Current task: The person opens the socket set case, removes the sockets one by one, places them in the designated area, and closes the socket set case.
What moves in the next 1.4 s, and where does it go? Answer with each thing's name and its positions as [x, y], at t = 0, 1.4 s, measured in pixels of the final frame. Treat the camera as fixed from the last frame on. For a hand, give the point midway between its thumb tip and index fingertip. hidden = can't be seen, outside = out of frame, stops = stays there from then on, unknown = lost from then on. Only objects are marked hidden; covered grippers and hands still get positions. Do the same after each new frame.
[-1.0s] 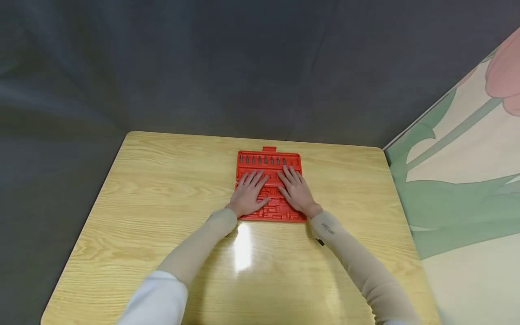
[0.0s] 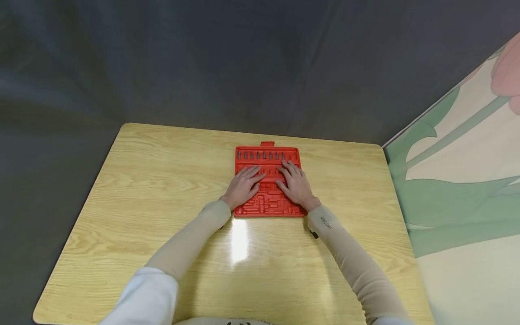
right hand: [283, 173] [288, 151]

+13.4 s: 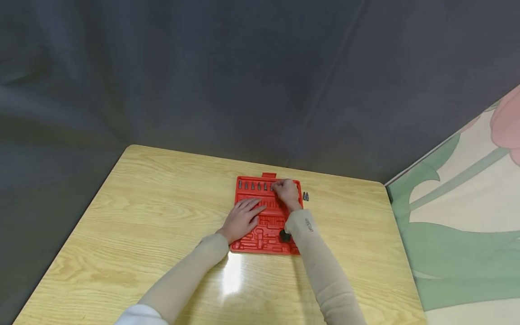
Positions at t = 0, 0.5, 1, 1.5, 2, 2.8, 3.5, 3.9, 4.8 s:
small metal bit socket: hidden [272, 187] [275, 187] [291, 184] [316, 196] [313, 196] stops

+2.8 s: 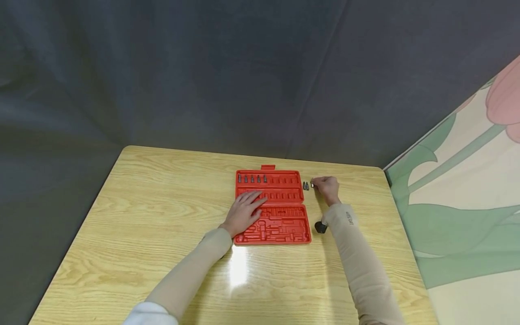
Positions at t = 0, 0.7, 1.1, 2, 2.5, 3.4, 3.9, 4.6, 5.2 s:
small metal bit socket: [265, 179] [265, 179] [265, 179] [265, 179] [265, 179] [265, 180] [265, 179] [267, 179] [307, 171]
right hand: [318, 181] [319, 182] [320, 182] [320, 175] [285, 170] [270, 177] [271, 175] [274, 175] [312, 167]

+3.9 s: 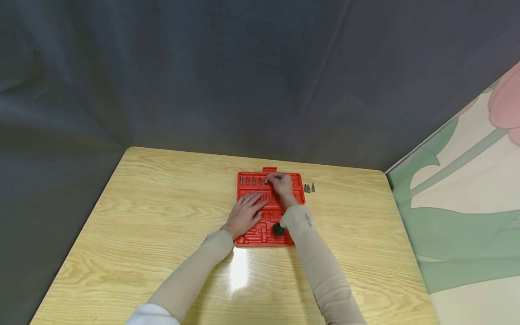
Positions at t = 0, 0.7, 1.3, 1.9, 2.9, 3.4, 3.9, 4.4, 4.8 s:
small metal bit socket: [266, 181] [269, 181] [309, 173] [319, 186] [315, 188] stops
right hand: [273, 177] [276, 177] [314, 169] [325, 182] [320, 184] [320, 185] [311, 170] [271, 176] [266, 178]

